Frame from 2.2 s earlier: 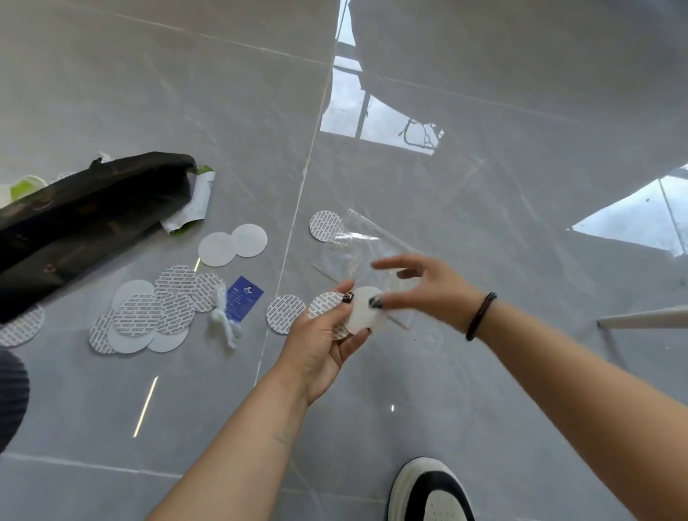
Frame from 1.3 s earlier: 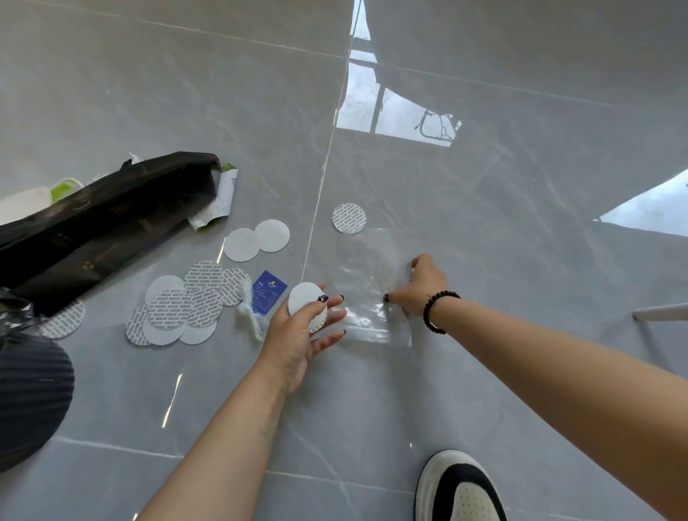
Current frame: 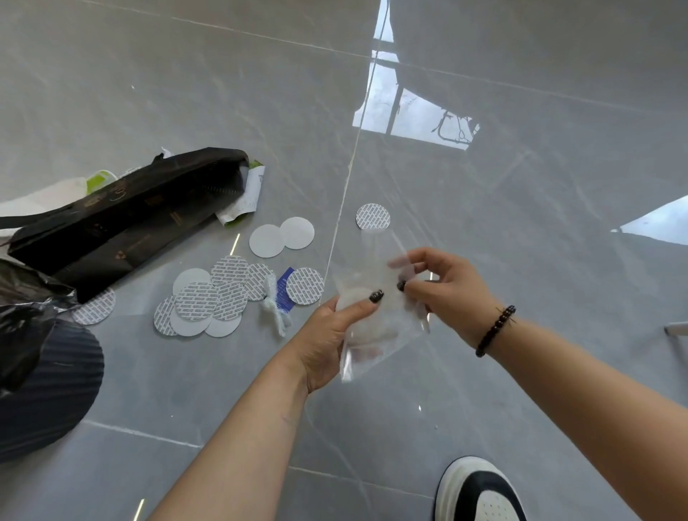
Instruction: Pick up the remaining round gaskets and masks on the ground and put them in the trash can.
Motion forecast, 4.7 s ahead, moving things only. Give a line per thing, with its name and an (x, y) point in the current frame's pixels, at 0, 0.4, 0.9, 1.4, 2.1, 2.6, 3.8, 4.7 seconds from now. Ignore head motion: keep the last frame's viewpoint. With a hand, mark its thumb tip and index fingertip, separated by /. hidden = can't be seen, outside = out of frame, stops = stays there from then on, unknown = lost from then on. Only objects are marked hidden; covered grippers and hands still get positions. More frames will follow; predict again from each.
clear plastic bag: (378, 306) (378, 305) (365, 309) (350, 275) (358, 290) (328, 299) (294, 324) outside
small stack of round gaskets: (360, 312) (364, 294) (341, 272) (342, 280) (335, 276) (286, 287) (245, 296) outside
printed round gasket: (372, 218) (372, 218) (372, 218) (372, 218) (372, 218) (371, 216) (299, 235) (220, 352)
white round gasket: (297, 233) (297, 233) (297, 233) (297, 233) (297, 233) (297, 233) (289, 235) (191, 345)
left hand: (380, 298)/(386, 288) (364, 251)/(397, 265) (367, 275)/(356, 262) (317, 246)/(348, 258) (358, 276)/(345, 269) (305, 286)/(294, 281) (263, 300)/(252, 285) outside
right hand: (406, 288)/(390, 268) (413, 269)/(395, 267) (387, 288)/(393, 281) (371, 278)/(367, 282) (388, 289)/(384, 274) (369, 233)/(377, 203) (305, 248)/(297, 214) (206, 359)/(174, 340)

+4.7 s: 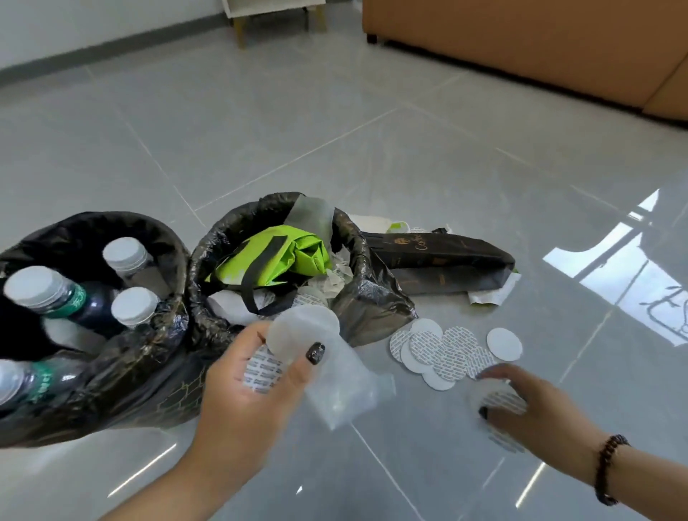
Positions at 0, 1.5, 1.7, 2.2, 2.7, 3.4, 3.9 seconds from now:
clear plastic bag: (344, 385) (299, 298) (300, 288) stops
small stack of round gaskets: (290, 344) (287, 304) (263, 289) (232, 238) (236, 231) (225, 282) (226, 298)
printed round gasket: (505, 419) (329, 262) (321, 276) (308, 288) (311, 279) (339, 242) hidden
white round gasket: (486, 397) (307, 249) (304, 262) (297, 281) (296, 272) hidden hidden
left hand: (318, 355)/(309, 339) (268, 300)/(267, 311) (244, 284)/(243, 293) (217, 237)/(215, 241) (232, 222)/(221, 197) (234, 265)/(225, 238) (212, 272)/(227, 248)
right hand: (480, 413)/(475, 385) (325, 248)/(330, 243) (323, 266)/(325, 259) (318, 278)/(319, 278) (321, 274)/(323, 271) (342, 231)/(337, 226) (315, 249)/(307, 238)

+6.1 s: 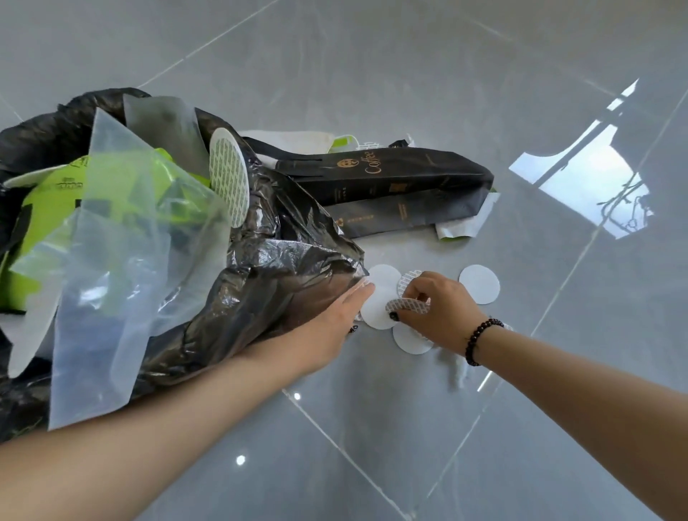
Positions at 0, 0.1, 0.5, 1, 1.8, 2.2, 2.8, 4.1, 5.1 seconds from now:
pair of printed round gaskets: hidden (363, 288) (346, 345) (307, 415) outside outside hidden outside outside
printed and white gasket pair: (407, 307) (411, 311) (387, 339) (373, 371) (333, 378) (355, 369) outside (125, 128) (117, 128)
right hand: (395, 309)/(411, 307) (398, 313)/(412, 309) (370, 349)/(364, 302) (347, 372)/(350, 333) (337, 393)/(327, 353) (342, 391)/(336, 361) outside (76, 71)/outside (40, 110)/(42, 85)

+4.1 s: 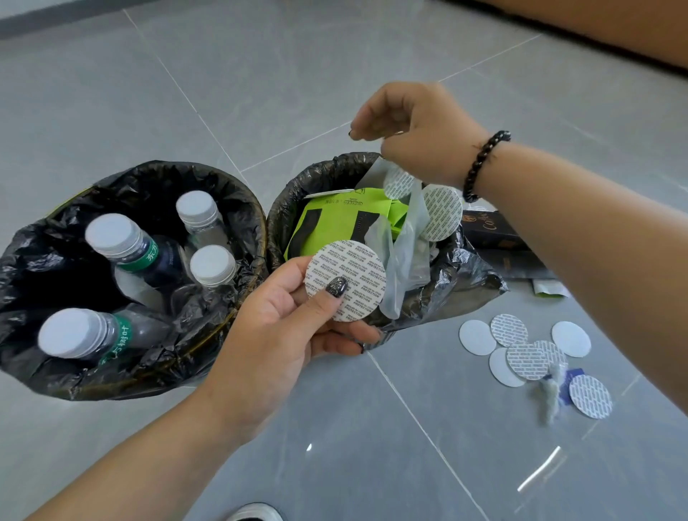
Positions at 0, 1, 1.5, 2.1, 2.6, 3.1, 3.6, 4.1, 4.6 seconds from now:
pair of printed round gaskets: (345, 280) (342, 280) (362, 285) (370, 286) (340, 241) (319, 213) (326, 214) stops
printed and white gasket pair: (399, 178) (380, 176) stops
white round gasket: (477, 337) (477, 337) (477, 337) (477, 337) (477, 337) (477, 337) (477, 337) (482, 344) (487, 351)
left hand: (341, 293)/(359, 267) (341, 284)/(354, 278) (348, 291)/(358, 291) (371, 283)/(362, 261) (308, 256)/(294, 229) (321, 222)/(302, 167) (390, 267)/(427, 236) (538, 362)/(547, 311) (497, 365)/(477, 336)
right hand: (391, 148)/(357, 132) (358, 163)/(361, 151) (371, 252)/(352, 233) (394, 322)/(357, 255) (405, 216)/(383, 194) (371, 291)/(373, 302) (509, 276)/(484, 273) outside (585, 401)/(585, 367)

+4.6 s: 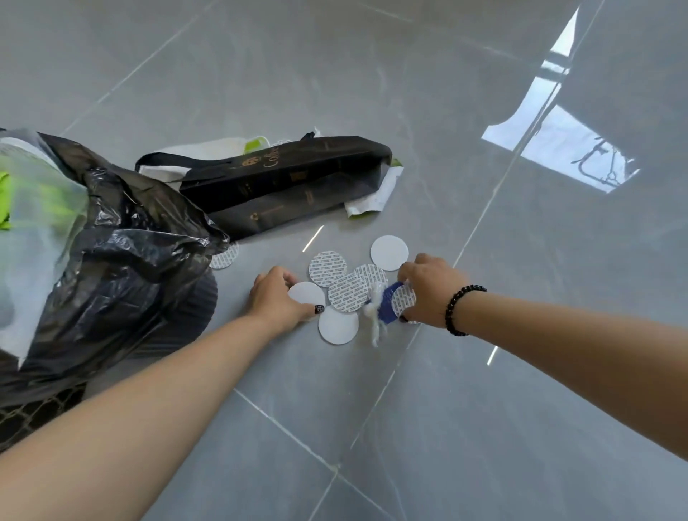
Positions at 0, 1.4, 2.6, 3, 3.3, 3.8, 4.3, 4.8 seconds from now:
white round gasket: (389, 252) (389, 252) (414, 287) (459, 264) (362, 252) outside outside outside
printed round gasket: (406, 301) (405, 325) (435, 302) (484, 288) (400, 265) outside outside (15, 147)
small blue card: (389, 303) (387, 322) (420, 292) (467, 285) (384, 268) outside outside outside
white round gasket: (306, 298) (322, 301) (372, 265) (404, 265) (213, 379) outside hidden hidden
printed round gasket: (347, 292) (347, 292) (392, 262) (427, 252) (216, 332) outside outside outside
left hand: (321, 307)/(296, 286) (349, 309)/(319, 287) (394, 260)/(375, 262) (425, 238)/(392, 257) (190, 325)/(216, 351) outside outside outside
right hand: (400, 311)/(401, 276) (395, 324)/(403, 304) (426, 288)/(437, 275) (481, 273)/(471, 275) (398, 254)/(377, 254) outside outside outside

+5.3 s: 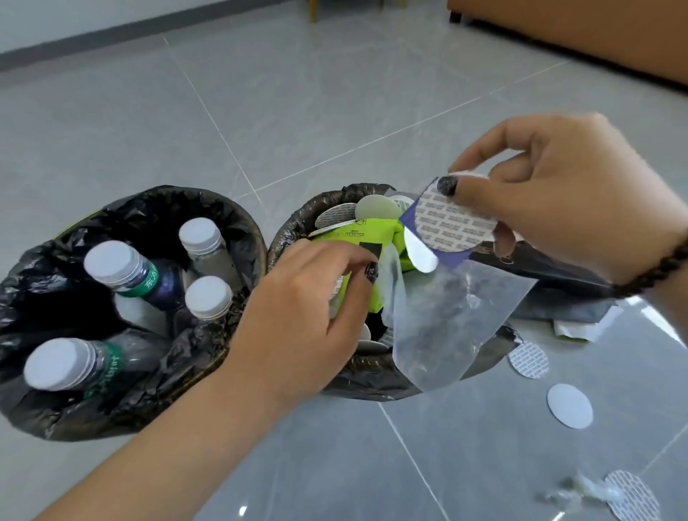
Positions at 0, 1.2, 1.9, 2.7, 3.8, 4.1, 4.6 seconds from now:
printed round gasket: (456, 213) (336, 230) (345, 245) hidden hidden hidden hidden
small blue card: (430, 231) (433, 278) stops
white round gasket: (570, 406) (570, 406) (570, 406) (570, 406) (565, 401) (562, 423) (563, 431)
printed round gasket: (529, 360) (529, 360) (529, 360) (529, 360) (524, 360) (468, 317) (442, 303)
printed round gasket: (631, 497) (631, 497) (631, 497) (593, 504) (588, 416) (590, 441) (588, 451)
left hand: (359, 269)/(370, 262) (356, 327)/(385, 310) outside/(527, 510) (520, 513)/(563, 493) (526, 356)/(513, 339) (473, 317)/(466, 324) (440, 310)/(443, 305)
right hand: (440, 175)/(453, 178) (385, 225)/(358, 228) (670, 456)/(660, 434) (613, 516)/(612, 463) (574, 393)/(579, 366) (576, 419)/(581, 400) (569, 441)/(582, 414)

